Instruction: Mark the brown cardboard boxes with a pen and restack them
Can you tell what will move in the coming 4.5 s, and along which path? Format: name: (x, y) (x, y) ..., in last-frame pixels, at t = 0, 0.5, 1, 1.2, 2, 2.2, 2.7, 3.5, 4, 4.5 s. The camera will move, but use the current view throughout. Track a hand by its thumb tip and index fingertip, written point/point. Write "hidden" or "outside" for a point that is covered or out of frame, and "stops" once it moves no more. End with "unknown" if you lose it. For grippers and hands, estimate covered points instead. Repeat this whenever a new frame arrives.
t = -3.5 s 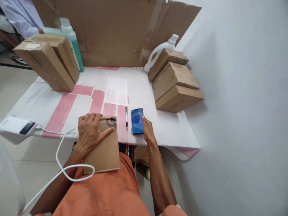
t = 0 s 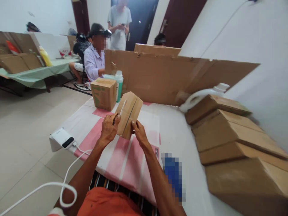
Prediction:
long cardboard box with white label: (128, 115) (143, 156) (153, 168) (150, 163) (137, 169) (126, 184) (143, 203) (137, 199) (142, 199) (139, 198)
black and clear pen: (158, 154) (158, 154) (158, 154) (158, 154) (158, 154) (158, 154) (158, 154) (158, 154) (159, 161) (175, 163)
left hand: (117, 114)/(118, 114) (124, 170)/(125, 154) (144, 185)/(148, 159) (140, 164)/(143, 142) (120, 152)/(121, 149) (109, 155)/(118, 159) (135, 196)/(129, 168) (127, 150)/(126, 144) (134, 155)/(133, 146) (137, 162)/(136, 146)
right hand: (131, 120)/(128, 122) (155, 169)/(146, 154) (185, 162)/(157, 156) (177, 155)/(157, 151) (162, 154)/(165, 146) (164, 156)/(161, 151) (137, 159)/(136, 152) (129, 150)/(133, 143) (148, 162)/(151, 161) (162, 161)/(163, 165)

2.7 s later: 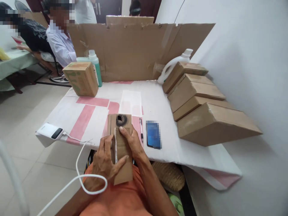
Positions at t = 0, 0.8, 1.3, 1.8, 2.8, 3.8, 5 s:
long cardboard box with white label: (121, 148) (116, 153) (119, 151) (120, 152) (120, 154) (117, 151) (118, 152)
black and clear pen: (141, 130) (141, 130) (142, 126) (151, 122) (142, 131) (162, 120) (136, 128)
left hand: (124, 153)/(115, 135) (112, 123)/(111, 120) (118, 126)/(117, 119) (122, 130)/(120, 119) (126, 133)/(122, 119) (121, 132)/(116, 118) (121, 132)/(117, 118)
right hand: (120, 127)/(120, 123) (114, 123)/(117, 118) (133, 129)/(136, 129) (143, 124)/(144, 127) (128, 125)/(126, 123) (146, 119)/(148, 124) (146, 139)/(145, 133)

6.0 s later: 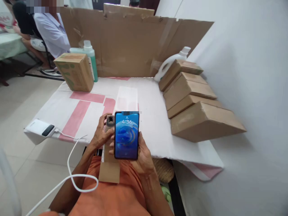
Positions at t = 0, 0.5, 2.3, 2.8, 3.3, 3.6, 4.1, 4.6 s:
long cardboard box with white label: (109, 155) (115, 149) (109, 131) (99, 117) (272, 176) (243, 142) (238, 133) (218, 139)
smartphone: (126, 135) (155, 143) (146, 129) stops
left hand: (115, 127)/(111, 115) (116, 127)/(111, 114) (87, 138)/(100, 133) (100, 137)/(102, 138) (220, 166)/(212, 148) (210, 143)/(195, 138) (216, 150)/(192, 127) (85, 66)/(80, 66)
right hand: (138, 130)/(120, 132) (173, 140)/(136, 138) (123, 134)/(119, 116) (112, 143)/(120, 123) (197, 160)/(200, 158) (195, 145)/(203, 148) unknown

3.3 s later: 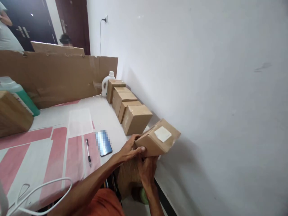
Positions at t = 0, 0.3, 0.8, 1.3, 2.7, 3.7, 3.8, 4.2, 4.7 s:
long cardboard box with white label: (158, 139) (149, 125) (146, 120) (142, 129) stops
cardboard box with green coconut print: (14, 114) (14, 114) (14, 114) (14, 114) (41, 160) (61, 137) (61, 136) (59, 143) (57, 202)
left hand: (145, 147)/(142, 136) (141, 133)/(137, 133) (145, 136)/(134, 125) (5, 107)/outside (1, 156)/(20, 142) (23, 154)/(32, 159) (24, 155)/(34, 160) (22, 154)/(29, 144) (11, 203)/(22, 179)
right hand: (137, 151)/(144, 147) (136, 139)/(144, 138) unknown

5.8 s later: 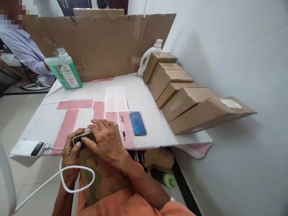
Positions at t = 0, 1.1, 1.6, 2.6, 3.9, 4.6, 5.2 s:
cardboard box with green coconut print: (103, 168) hidden (103, 160) (104, 160) (105, 163) (107, 159) (108, 156)
smartphone: (138, 123) (138, 123) (138, 123) (138, 123) (111, 142) (92, 154) (136, 139)
black and clear pen: (123, 128) (126, 140) (124, 140) (119, 117) hidden (116, 117) (116, 117)
right hand: (82, 135)/(88, 127) (110, 137)/(106, 135) (108, 138)/(103, 138) (120, 125)/(121, 124) (122, 141)/(108, 145) (106, 144)/(92, 155) (153, 130)/(123, 137)

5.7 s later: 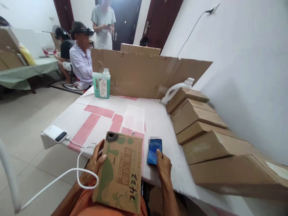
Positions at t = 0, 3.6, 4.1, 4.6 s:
long cardboard box with white label: (236, 174) (190, 142) (114, 124) (130, 129)
cardboard box with green coconut print: (119, 172) (95, 90) stops
left hand: (105, 152)/(105, 139) (165, 158)/(155, 133) (109, 135)/(103, 127) unknown
right hand: (159, 148)/(158, 160) (174, 160)/(170, 154) (118, 143)/(119, 137) (131, 146)/(135, 138)

